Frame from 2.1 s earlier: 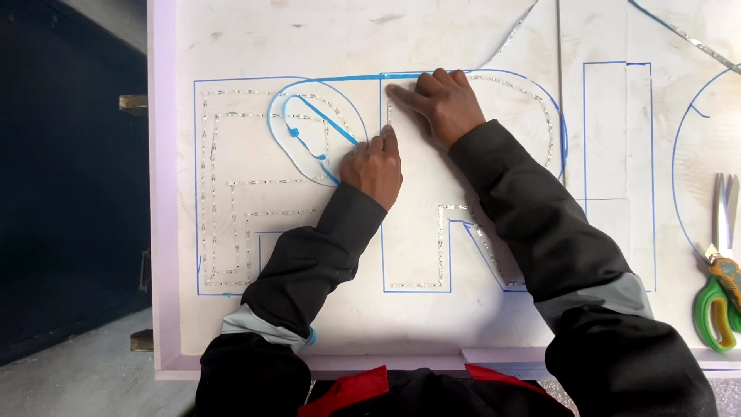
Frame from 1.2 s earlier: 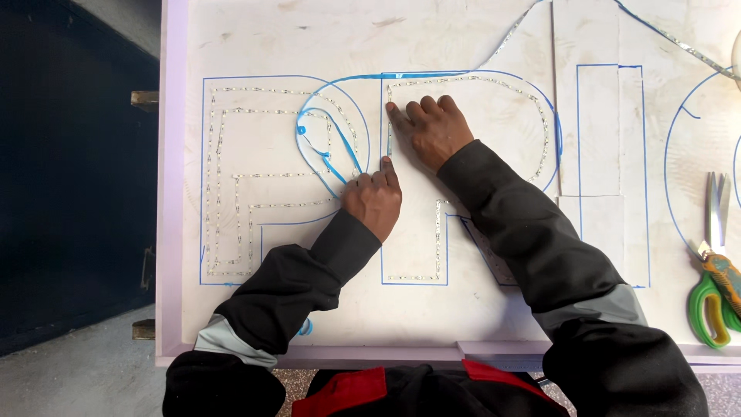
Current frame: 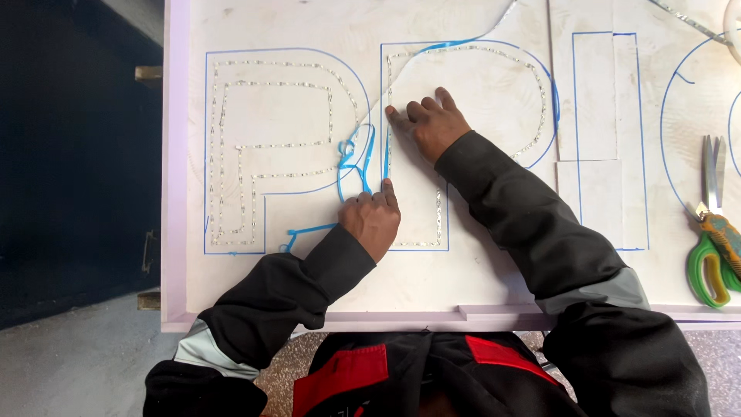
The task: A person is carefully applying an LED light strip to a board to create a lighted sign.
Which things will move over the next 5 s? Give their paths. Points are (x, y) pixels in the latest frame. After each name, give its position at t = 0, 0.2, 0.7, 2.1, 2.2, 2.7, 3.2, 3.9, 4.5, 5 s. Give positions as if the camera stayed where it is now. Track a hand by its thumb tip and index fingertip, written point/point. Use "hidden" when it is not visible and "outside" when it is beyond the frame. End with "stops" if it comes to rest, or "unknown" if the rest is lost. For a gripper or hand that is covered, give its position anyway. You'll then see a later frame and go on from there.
LED light strip: (368, 116) (379, 118) (388, 117) (443, 311) (437, 311) (390, 247) (402, 218) (402, 221) (402, 242) (403, 269)
blue peeled backing tape: (351, 174) (356, 186) (353, 188) (358, 214) (334, 240) (335, 257) (350, 256) (346, 259) stops
left hand: (381, 206)/(387, 183) (376, 215)/(383, 192) (365, 217)/(383, 193) (358, 257)/(354, 255) (323, 310)/(312, 307) (351, 169)/(346, 149) (382, 168)/(380, 159) (388, 228)/(392, 224) (368, 143)/(396, 126) (365, 149)/(398, 134)
right hand: (417, 128)/(393, 116) (419, 139)/(394, 127) (404, 98)/(405, 101) (413, 228)/(417, 204) (406, 231)/(412, 204) (392, 207)/(405, 198) (399, 193)/(402, 195) (394, 193)/(388, 201) (394, 213)/(400, 243) (398, 243)/(401, 273)

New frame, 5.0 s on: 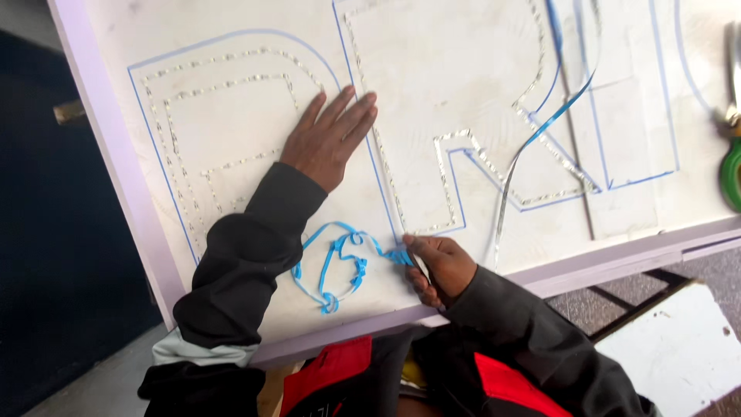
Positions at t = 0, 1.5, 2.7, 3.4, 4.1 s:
LED light strip: (419, 264) (429, 320) (438, 262) (437, 266) (446, 257)
left hand: (342, 139)/(375, 112) (351, 206)/(400, 198) (363, 223)/(405, 219) (361, 228)/(406, 228) (363, 238)/(404, 238)
right hand: (406, 237)/(419, 270) (413, 290)/(433, 321) (410, 250)/(418, 244) (412, 254)/(418, 246) (421, 242)/(425, 242)

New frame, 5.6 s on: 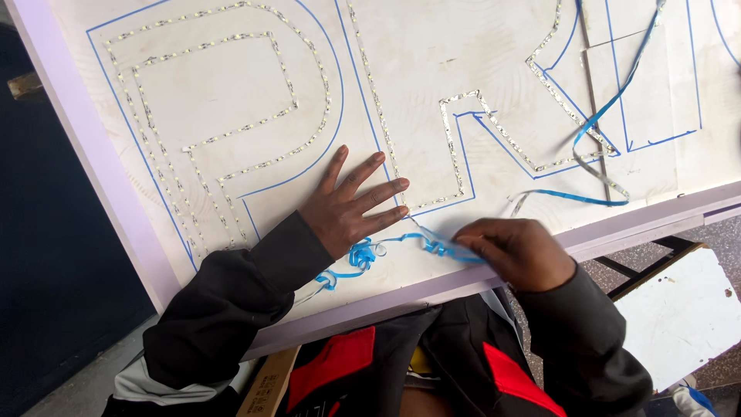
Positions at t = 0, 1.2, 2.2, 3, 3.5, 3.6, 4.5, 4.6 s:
LED light strip: (480, 246) (526, 206) (531, 187) (556, 178) (525, 143) (523, 142) (505, 159) (514, 153)
blue peeled backing tape: (364, 255) (461, 226) (416, 245) (413, 243) (387, 254) (383, 255) (372, 247) (370, 247)
left hand: (367, 220)/(401, 214) (433, 227)/(454, 210) (502, 225)/(502, 214) (483, 214)/(476, 216) (492, 216)/(489, 218) (487, 213)/(484, 215) (427, 244)/(418, 227) (416, 240)/(410, 239)
right hand: (468, 233)/(460, 228) (502, 211)/(504, 213) (518, 211)/(514, 203) (556, 200)/(554, 191) (550, 165)/(546, 118) (548, 162)/(537, 127) (503, 166)/(492, 169) (510, 158)/(498, 163)

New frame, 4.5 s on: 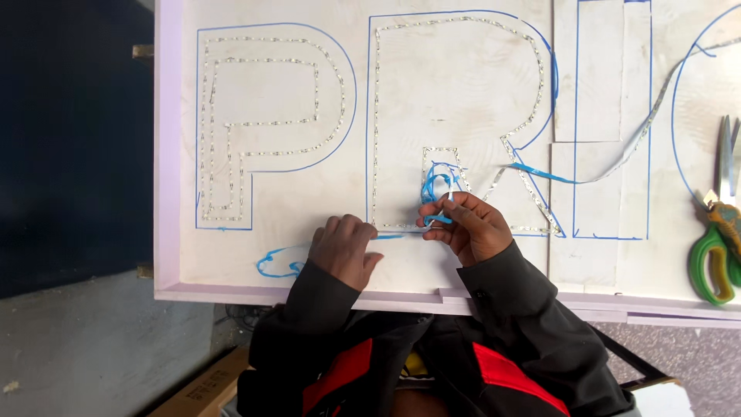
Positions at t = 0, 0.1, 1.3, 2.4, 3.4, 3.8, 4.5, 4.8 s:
LED light strip: (449, 199) (458, 196) (469, 195) (469, 196) (480, 218) (479, 217) (510, 204) (488, 246)
blue peeled backing tape: (336, 246) (336, 248) (336, 246) (247, 285) (117, 253) (173, 289) (210, 256) (210, 256)
left hand: (377, 254)/(374, 238) (372, 251)/(367, 248) (357, 249)/(351, 235) (175, 298)/(175, 294) (97, 274)/(106, 266) (81, 295)/(89, 291) (367, 247)/(377, 231) (380, 232)/(377, 226)
right hand: (446, 203)/(439, 205) (453, 199)/(445, 201) (477, 188)/(469, 187) (482, 186)/(486, 187) (488, 185)/(492, 187) (484, 187)/(489, 190) (534, 178)/(527, 171) (563, 218)/(600, 198)

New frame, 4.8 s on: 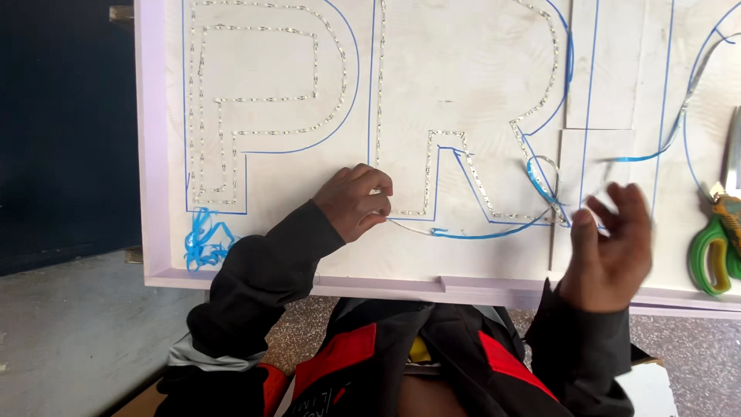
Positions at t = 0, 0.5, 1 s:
LED light strip: (492, 235) (449, 211) (433, 203)
left hand: (381, 218)/(379, 212) (375, 207)/(370, 199) (356, 229)/(363, 215)
right hand: (575, 211)/(614, 191) (400, 216)/(403, 208) (390, 205)/(396, 201)

